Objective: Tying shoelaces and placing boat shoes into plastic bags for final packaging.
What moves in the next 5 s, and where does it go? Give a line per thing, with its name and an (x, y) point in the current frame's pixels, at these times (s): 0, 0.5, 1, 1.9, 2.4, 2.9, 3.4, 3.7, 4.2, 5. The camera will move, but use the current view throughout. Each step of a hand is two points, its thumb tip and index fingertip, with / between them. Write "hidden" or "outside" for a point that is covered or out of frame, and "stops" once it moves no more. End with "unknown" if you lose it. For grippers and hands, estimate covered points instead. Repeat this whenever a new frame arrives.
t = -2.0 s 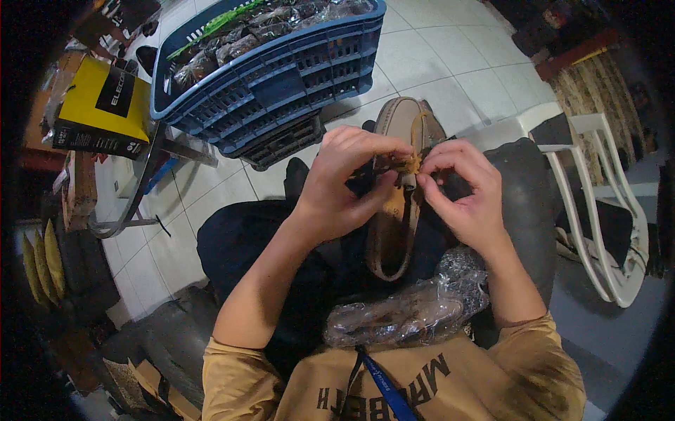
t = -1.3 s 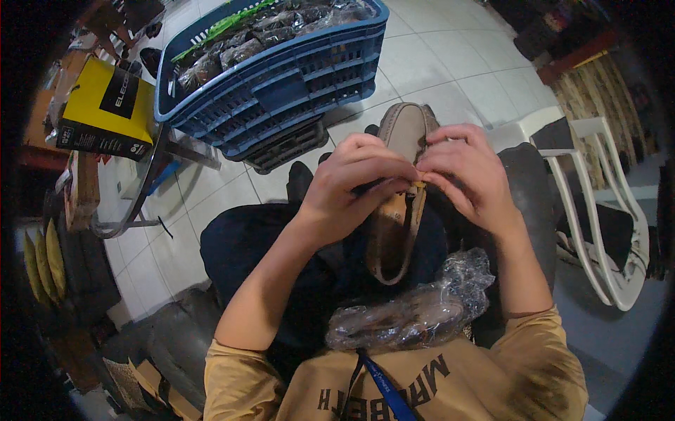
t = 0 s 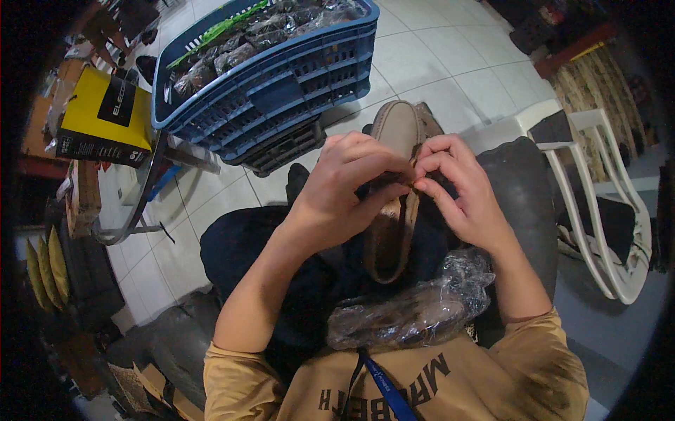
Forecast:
left hand: (399, 189)/(405, 170) (402, 190)/(408, 156) (401, 185)/(405, 163) (393, 183)/(401, 170) (393, 186)/(403, 163) (398, 188)/(399, 160) (397, 188)/(401, 161) (398, 184)/(398, 168) (394, 182)/(400, 166) (371, 173)/(379, 145)
right hand: (420, 185)/(424, 173) (419, 183)/(424, 168) (411, 190)/(421, 176) (419, 157)/(427, 125) (418, 157)/(418, 128) (412, 183)/(414, 164) (417, 183)/(425, 159) (416, 173)/(421, 138) (416, 155)/(419, 125) (423, 201)/(422, 150)

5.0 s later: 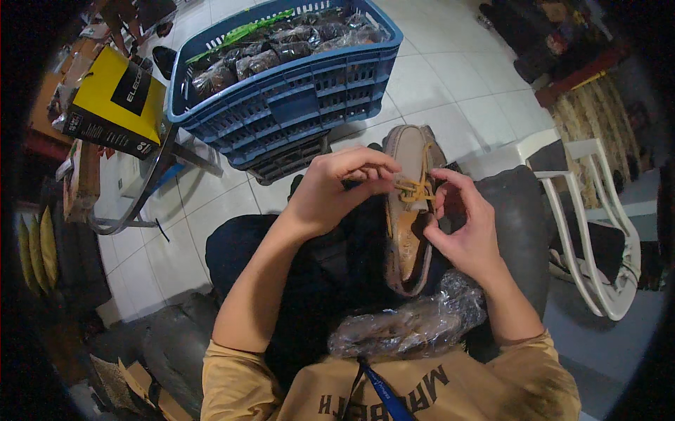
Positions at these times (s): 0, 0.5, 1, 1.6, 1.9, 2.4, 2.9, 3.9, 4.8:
tan boat shoe with yellow laces: (408, 207) (413, 217) (416, 220) (419, 224) (417, 224) (420, 224) (414, 221) stops
left hand: (386, 190)/(396, 165) (411, 166)/(414, 146) (404, 157)/(418, 132) (406, 189)/(458, 132) (410, 194)/(467, 138) (419, 185)/(419, 163) (410, 175)/(416, 168) (411, 189)/(417, 177) (420, 189)/(425, 174)
right hand: (430, 219)/(434, 172) (433, 210)/(431, 186) (420, 188)/(415, 182) (426, 185)/(425, 170) (425, 192)/(422, 158) (427, 190)/(422, 157) (444, 170)/(440, 158) (429, 192)/(425, 186) (434, 191)/(432, 183)

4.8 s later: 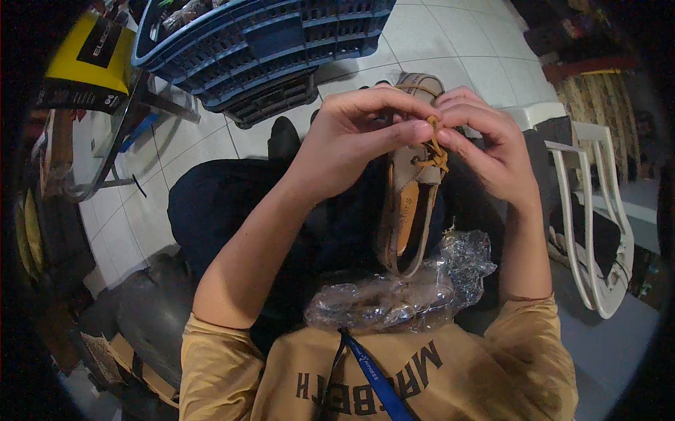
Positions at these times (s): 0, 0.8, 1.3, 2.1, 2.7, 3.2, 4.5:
tan boat shoe with yellow laces: (412, 179) (414, 179) (413, 178) (412, 178) (413, 177) (415, 176) (397, 177)
left hand: (423, 132)/(430, 116) (430, 129)/(434, 118) (428, 126)/(434, 114) (428, 121)/(436, 110) (430, 128)/(436, 111) (428, 137)/(432, 124) (415, 126)/(417, 115)
right hand: (439, 138)/(437, 128) (445, 146)/(447, 137) (443, 149)/(443, 141) (447, 140)/(445, 134) (438, 148)/(441, 138) (449, 152)/(444, 139) (451, 389)/(432, 383)

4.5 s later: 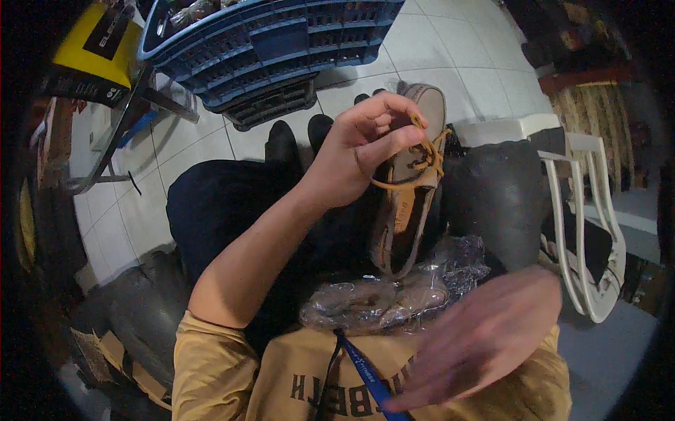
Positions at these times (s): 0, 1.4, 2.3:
left hand: (426, 133)/(428, 123) (435, 167)/(436, 124) (429, 136)/(413, 104)
right hand: (453, 387)/(435, 381) (448, 159)/(452, 150) (439, 147)/(451, 135)

